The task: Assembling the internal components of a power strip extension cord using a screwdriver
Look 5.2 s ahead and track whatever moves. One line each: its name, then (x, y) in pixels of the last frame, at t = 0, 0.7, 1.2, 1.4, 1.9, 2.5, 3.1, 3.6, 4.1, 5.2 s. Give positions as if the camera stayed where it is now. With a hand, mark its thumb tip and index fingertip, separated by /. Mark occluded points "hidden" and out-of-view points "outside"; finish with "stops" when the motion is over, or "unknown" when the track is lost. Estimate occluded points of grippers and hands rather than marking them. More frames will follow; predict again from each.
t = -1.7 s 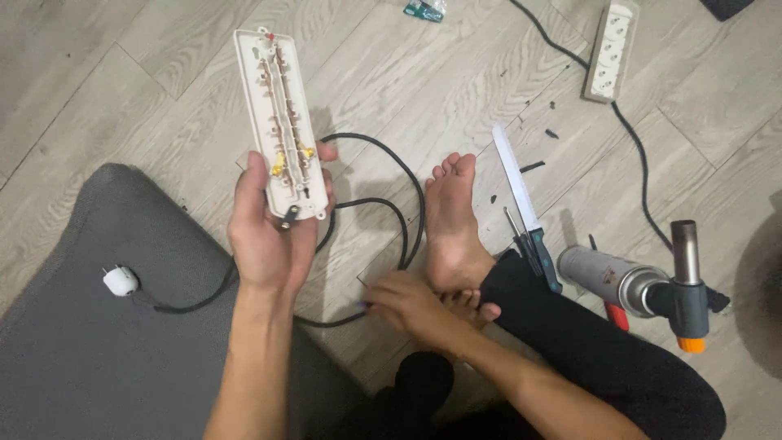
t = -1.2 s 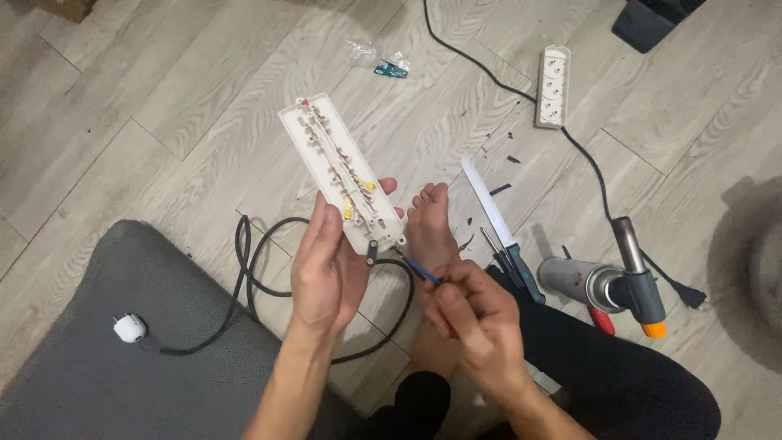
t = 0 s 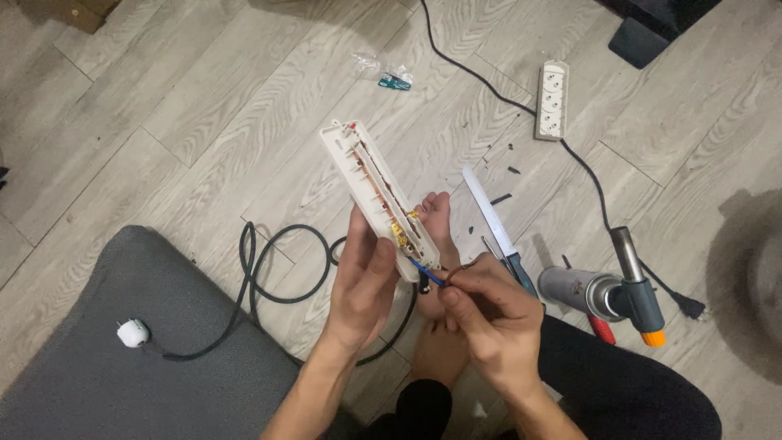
opened white power strip base: (380, 199) (375, 199) (381, 199) (382, 196) (394, 184) (392, 182) (401, 176) (365, 169) (422, 177) (429, 179)
black cable with white plug: (250, 279) (256, 276) (258, 276) (261, 275) (272, 270) (270, 274) (267, 274) (258, 274) (252, 276) (266, 268)
left hand: (389, 242)/(388, 181) (391, 240)/(381, 179) (394, 241)/(390, 182) (396, 245)/(398, 193) (427, 254)/(399, 184) (423, 250)/(406, 197) (431, 255)/(405, 201) (395, 237)/(365, 190) (430, 248)/(402, 203) (426, 255)/(401, 204)
right hand: (445, 290)/(441, 281) (440, 291)/(444, 277) (440, 287)/(445, 275) (439, 287)/(449, 277) (442, 287)/(449, 276) (446, 267)/(451, 264) (436, 263)/(440, 252) (489, 270)/(485, 263) (445, 263)/(470, 229) (465, 239)/(497, 211)

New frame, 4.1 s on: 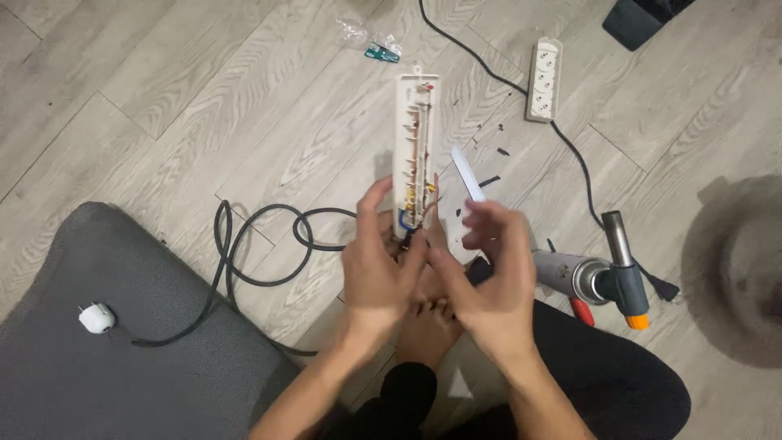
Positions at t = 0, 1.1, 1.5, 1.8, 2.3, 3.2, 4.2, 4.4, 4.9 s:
opened white power strip base: (417, 154) (423, 157) (428, 164) (437, 168) (456, 177) (445, 180) (440, 187) stops
black cable with white plug: (229, 263) (235, 256) (235, 255) (240, 255) (248, 255) (242, 257) stops
black-handled screwdriver: (494, 227) (494, 227) (489, 250) (517, 263) (514, 258) (492, 255) (488, 252) (482, 255) (476, 261)
left hand: (424, 231)/(395, 181) (418, 238)/(392, 184) (412, 241)/(392, 190) (416, 241)/(402, 200) (432, 251)/(426, 186) (420, 250)/(416, 190) (416, 256)/(413, 200) (413, 253)/(410, 199) (409, 257)/(408, 201)
right hand: (440, 247)/(466, 211) (458, 222)/(492, 192) (487, 260)/(499, 251) (514, 273)/(518, 261) (507, 272)/(519, 259) (515, 278)/(530, 265) (504, 276)/(519, 256) (498, 273)/(519, 274) (484, 275)/(486, 275)

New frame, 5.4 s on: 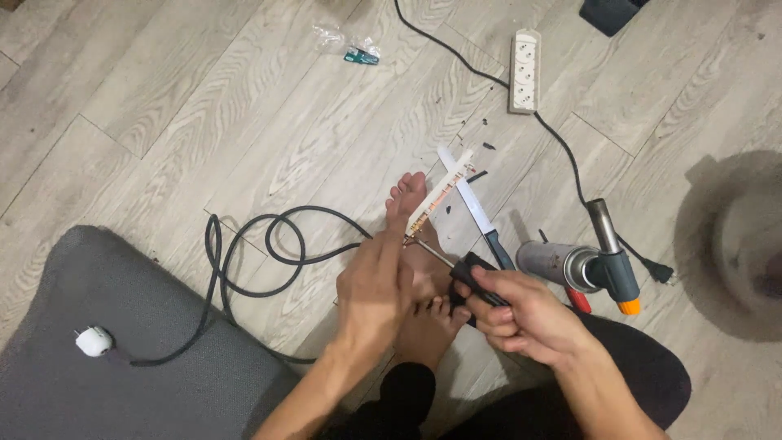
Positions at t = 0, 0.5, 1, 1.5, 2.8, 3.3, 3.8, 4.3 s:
opened white power strip base: (435, 199) (381, 167) (351, 180) (342, 185) (318, 212) (329, 215) (348, 213) (353, 208)
black cable with white plug: (221, 275) (214, 276) (220, 275) (220, 276) (264, 269) (286, 267) (280, 269) (266, 268)
black-handled screwdriver: (464, 274) (478, 250) (486, 244) stops
left hand: (399, 268)/(397, 205) (379, 244)/(364, 198) (393, 249)/(370, 209) (376, 238)/(365, 207) (331, 217)/(344, 236) (326, 222)/(369, 217) (337, 216)/(359, 218) (379, 214)/(352, 185)
right hand: (472, 271)/(464, 298) (477, 260)/(485, 252) (389, 235)/(396, 221) (407, 230)/(404, 211) (393, 231)/(387, 221) (409, 247)/(395, 231) (399, 266)/(407, 265) (409, 239)/(416, 225)

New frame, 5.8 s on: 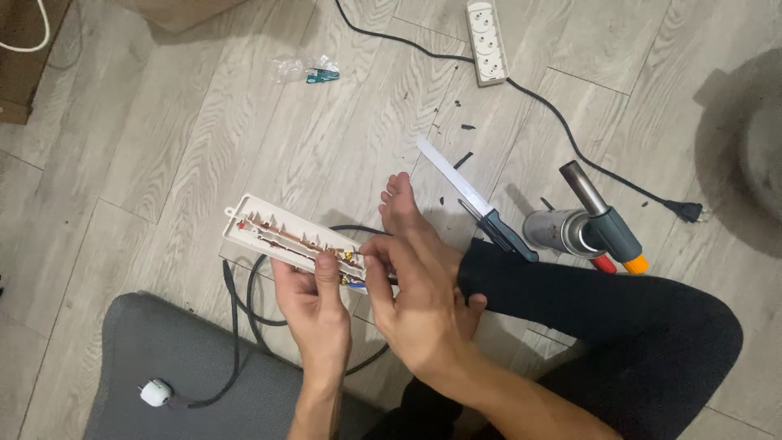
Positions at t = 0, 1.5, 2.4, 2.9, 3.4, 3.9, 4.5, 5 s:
opened white power strip base: (302, 243) (341, 228) (378, 219) (400, 213) (432, 225) (411, 218) (340, 204) (309, 210)
black cable with white plug: (248, 312) (236, 314) (209, 328) (209, 326) (217, 325) stops
left hand: (325, 254)/(288, 218) (361, 252)/(304, 217) (408, 286)/(401, 281) (421, 289)/(416, 286) (427, 289)/(425, 291) (424, 288)/(425, 286) (385, 255)/(380, 251) (341, 252)/(308, 224)
right hand: (368, 251)/(372, 258) (385, 276)/(384, 263) (430, 274)/(426, 271) (436, 287)/(427, 273) (452, 274)/(460, 286) (441, 290)/(439, 275) (421, 282)/(421, 252) (377, 263)/(374, 260)

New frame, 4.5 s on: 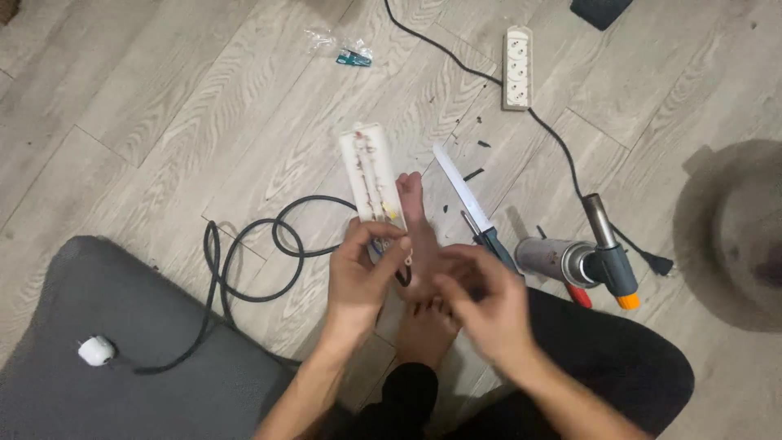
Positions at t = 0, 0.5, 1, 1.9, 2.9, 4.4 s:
opened white power strip base: (374, 183) (345, 181) (352, 182) (341, 185) (329, 195) (344, 199)
black cable with white plug: (221, 280) (227, 275) (231, 275) (285, 262) (330, 272) (332, 276)
left hand: (409, 243)/(404, 239) (367, 231)/(339, 195) (383, 254)/(325, 173) (388, 248)/(294, 183) (351, 217)/(290, 198) (369, 220)/(308, 204)
right hand: (436, 277)/(441, 248) (402, 249)/(400, 246) (408, 240)/(405, 227) (419, 229)/(411, 218) (415, 231)/(407, 215) (437, 230)/(426, 221)

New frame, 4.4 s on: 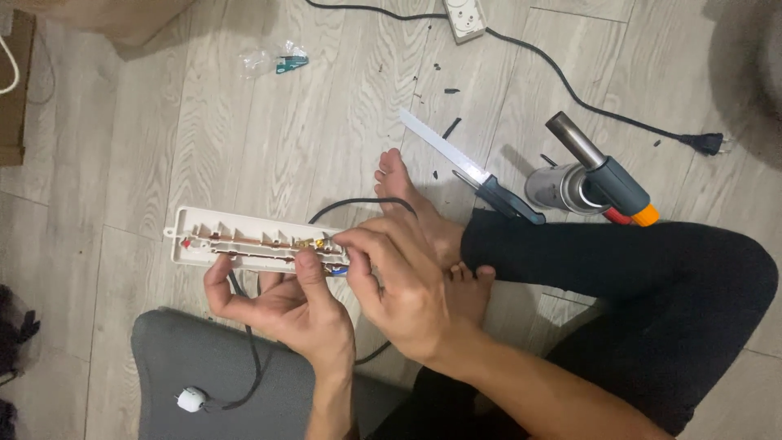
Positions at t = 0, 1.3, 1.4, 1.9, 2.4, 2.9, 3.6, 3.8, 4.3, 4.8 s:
opened white power strip base: (263, 243) (306, 253) (306, 254) (298, 260) (280, 240) (296, 227) (282, 233) (283, 230) (284, 235) (277, 242)
black cable with white plug: (250, 335) (178, 359) (175, 362) (164, 373) (191, 356) (202, 349) (199, 349) (202, 340) (205, 343) (193, 352)
black-handled screwdriver: (484, 196) (484, 196) (484, 196) (484, 196) (484, 196) (484, 196) (479, 195) (479, 194) (489, 196) (469, 205)
left hand: (296, 252)/(229, 263) (343, 269)/(334, 268) (337, 271)/(331, 269) (333, 282)/(304, 292) (337, 266)/(238, 252) (364, 269)/(259, 220) (343, 267)/(236, 216) (340, 267)/(236, 216) (340, 272)/(236, 219) (332, 277)/(232, 230)
right hand: (356, 243)/(342, 237) (358, 254)/(350, 246) (359, 253)/(352, 246) (356, 264)/(349, 255) (366, 253)/(387, 248) (367, 244)/(402, 246) (475, 206)/(479, 180) (468, 205)/(474, 176) (490, 218)/(499, 207) (475, 217)/(461, 207)

